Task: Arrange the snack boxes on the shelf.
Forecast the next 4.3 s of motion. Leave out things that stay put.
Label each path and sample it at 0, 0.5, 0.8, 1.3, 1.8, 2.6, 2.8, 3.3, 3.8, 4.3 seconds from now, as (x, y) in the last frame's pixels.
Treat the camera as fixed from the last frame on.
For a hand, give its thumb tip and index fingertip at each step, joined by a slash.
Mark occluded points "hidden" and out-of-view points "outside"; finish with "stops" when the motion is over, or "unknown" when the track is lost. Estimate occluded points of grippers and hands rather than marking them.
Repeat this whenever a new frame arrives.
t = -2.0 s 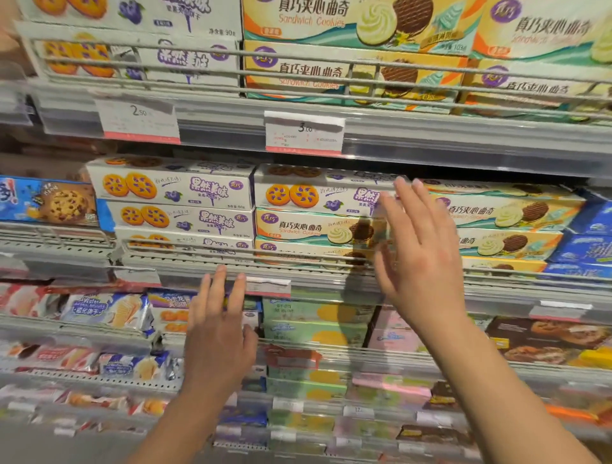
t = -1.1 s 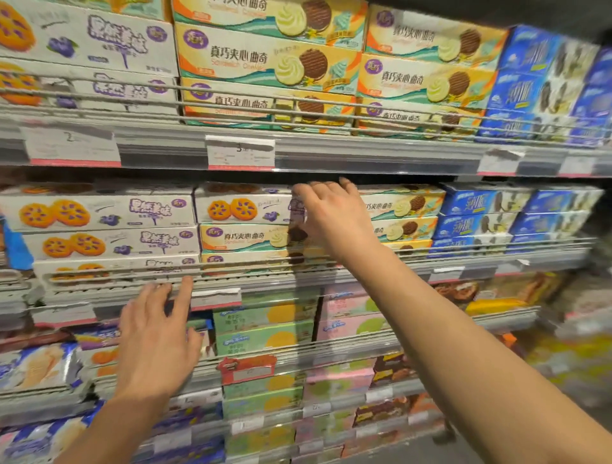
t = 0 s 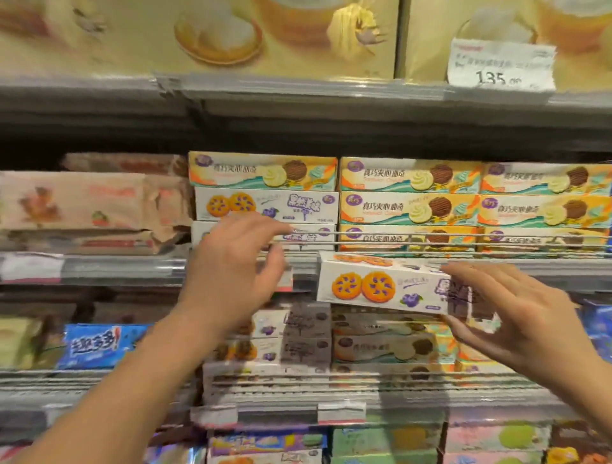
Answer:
white blueberry cookie box: (394, 285) (379, 261) (389, 258) (404, 212) (246, 162) (259, 172) (264, 172) stops
orange sandwich cookie box: (262, 171) (262, 174) (260, 174) (238, 197) (237, 325) (247, 296) (247, 296) (245, 294) (299, 317) (360, 361)
left hand: (276, 243)/(285, 228) (277, 181)/(269, 151) (282, 191)/(272, 153) (246, 230)/(241, 176) (257, 348)/(257, 294) (269, 316)/(265, 258) (268, 317)/(261, 259) (270, 313)/(260, 269) (328, 349)/(324, 287) (357, 362)/(335, 344)
right hand: (450, 315)/(446, 270) (431, 289)/(428, 247) (443, 286)/(441, 245) (454, 251)/(462, 208) (306, 183)/(293, 132) (293, 178)/(289, 152) (300, 178)/(296, 154) (305, 242)/(306, 221) (371, 334)/(363, 286) (420, 392)/(413, 334)

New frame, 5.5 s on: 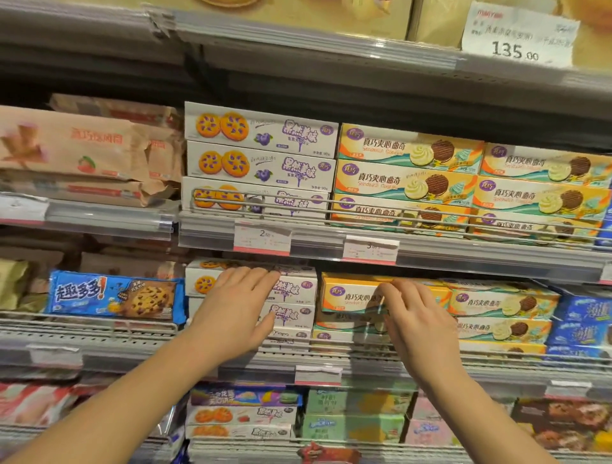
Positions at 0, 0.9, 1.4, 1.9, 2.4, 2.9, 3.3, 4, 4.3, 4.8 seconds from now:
blue and purple macaron biscuit box: (246, 395) (246, 395) (246, 395) (243, 396) (234, 410) outside outside outside outside outside
left hand: (272, 316)/(270, 280) (274, 312)/(273, 276) (225, 376)/(234, 375) (216, 403)/(196, 387) (194, 416)/(189, 397) outside outside outside outside outside
right hand: (400, 321)/(390, 296) (327, 426)/(320, 379) (315, 432)/(316, 384) (301, 435)/(313, 420) (307, 433)/(317, 420) outside outside outside outside outside

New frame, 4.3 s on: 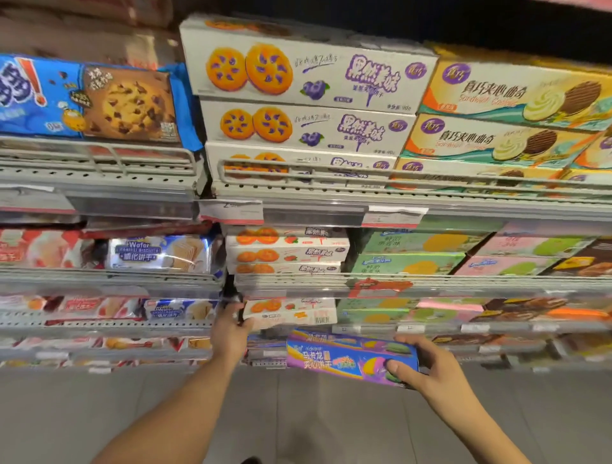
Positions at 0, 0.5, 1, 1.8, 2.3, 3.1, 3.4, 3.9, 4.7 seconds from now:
blue and purple macaron biscuit box: (352, 359) (362, 380) (364, 383) (360, 387) (383, 386) (366, 385) (371, 382) (371, 381) (360, 367)
white strawberry cookie box: (290, 312) (290, 314) (274, 342) (267, 246) (285, 240) (293, 236) (292, 236) stops
left hand: (251, 324)/(245, 311) (254, 314)/(256, 314) (231, 362)/(233, 345) (213, 273)/(202, 235) (234, 248)/(223, 215) (240, 246)/(231, 228) (241, 246)/(234, 229) (235, 245)/(228, 228) (210, 301)/(217, 296)
right hand: (389, 368)/(393, 344) (398, 393)/(403, 367) (400, 386)/(402, 357) (382, 372)/(385, 340) (403, 380)/(411, 347) (387, 374)/(393, 343) (393, 367)/(401, 336) (393, 367)/(400, 333) (384, 356)/(388, 324)

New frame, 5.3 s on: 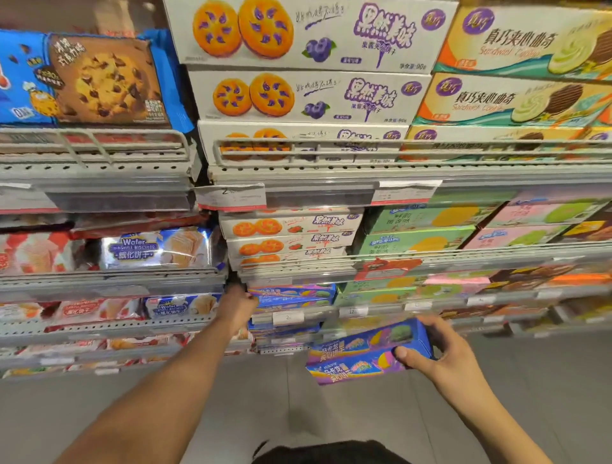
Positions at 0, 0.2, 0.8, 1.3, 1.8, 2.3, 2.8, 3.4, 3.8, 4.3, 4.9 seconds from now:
blue and purple macaron biscuit box: (369, 351) (373, 365) (368, 364) (351, 367) (296, 363) (270, 299) (266, 293) (277, 292) stops
left hand: (255, 298)/(251, 294) (259, 295)/(255, 298) (257, 308)/(251, 286) (289, 364)/(288, 354) (247, 374)/(244, 365) (230, 325)/(230, 294) (235, 321)/(234, 292) (254, 310)/(243, 284) (256, 324)/(245, 291) (259, 353)/(259, 321) (133, 325)/(114, 286)
right hand: (395, 350)/(406, 330) (402, 372)/(411, 349) (399, 364)/(408, 342) (385, 348)/(397, 339) (341, 333)/(343, 333) (315, 313)/(320, 299) (314, 302)/(319, 292) (318, 309)/(330, 290) (325, 319)/(335, 298) (309, 324)/(298, 274) (295, 321)/(297, 273)

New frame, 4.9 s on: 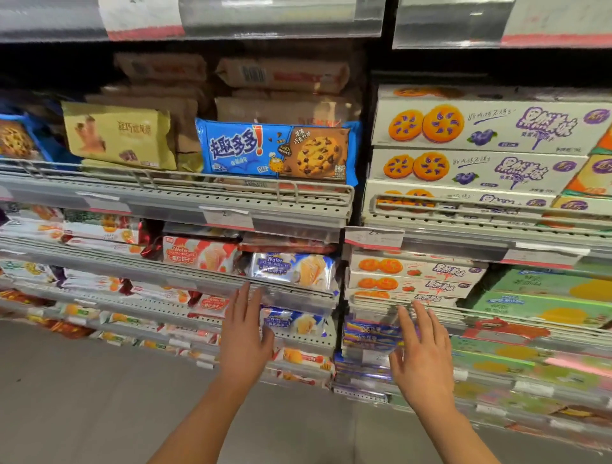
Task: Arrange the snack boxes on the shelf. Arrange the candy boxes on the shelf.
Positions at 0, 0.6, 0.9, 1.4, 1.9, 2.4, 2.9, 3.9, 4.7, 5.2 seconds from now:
red wafer biscuit pack: (289, 245) (289, 245) (289, 245) (284, 245) (273, 261) (251, 300) (252, 295) (241, 244) (179, 229) hidden
blue wafer biscuit pack: (201, 232) (201, 232) (201, 232) (201, 232) (201, 232) (201, 232) (196, 235) (170, 283) (170, 289) (244, 298)
left hand: (266, 325)/(259, 291) (225, 317)/(231, 277) (229, 319)/(232, 279) (228, 311)/(234, 273) (228, 286)/(235, 269) (209, 296)/(219, 294) (194, 246)/(197, 242) (143, 301)/(145, 267) (149, 310)/(150, 276) (223, 322)/(228, 283)
right hand: (397, 360)/(404, 313) (324, 325)/(325, 318) (298, 273)/(296, 275) (285, 247)/(276, 255) (283, 266)/(273, 282) (261, 312)/(262, 329) (269, 308)/(281, 308) (265, 244)/(281, 252) (224, 270)/(224, 278) (239, 306)/(233, 324)

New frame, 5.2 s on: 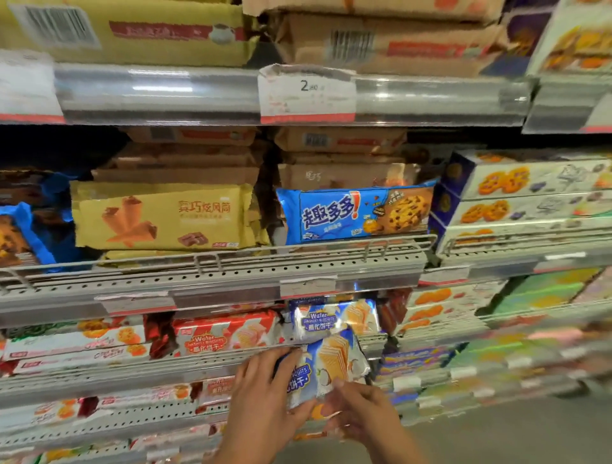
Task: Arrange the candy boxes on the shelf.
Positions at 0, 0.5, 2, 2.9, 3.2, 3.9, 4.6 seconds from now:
blue wafer biscuit pack: (320, 368) (327, 361) (329, 303) hidden hidden hidden hidden
blue chocolate chip cookie pack: (356, 213) (356, 213) (358, 210) (326, 238) (197, 271) (46, 96) (37, 76)
left hand: (312, 405)/(300, 357) (322, 397)/(311, 349) (245, 345)/(225, 293) (294, 303)/(238, 218) (150, 279)/(144, 262) outside unknown
right hand: (331, 380)/(324, 403) (335, 376)/(334, 395) (358, 228)/(366, 190) (346, 253)/(351, 240) (258, 311)/(234, 219) (89, 160)/(16, 7) (26, 131)/outside

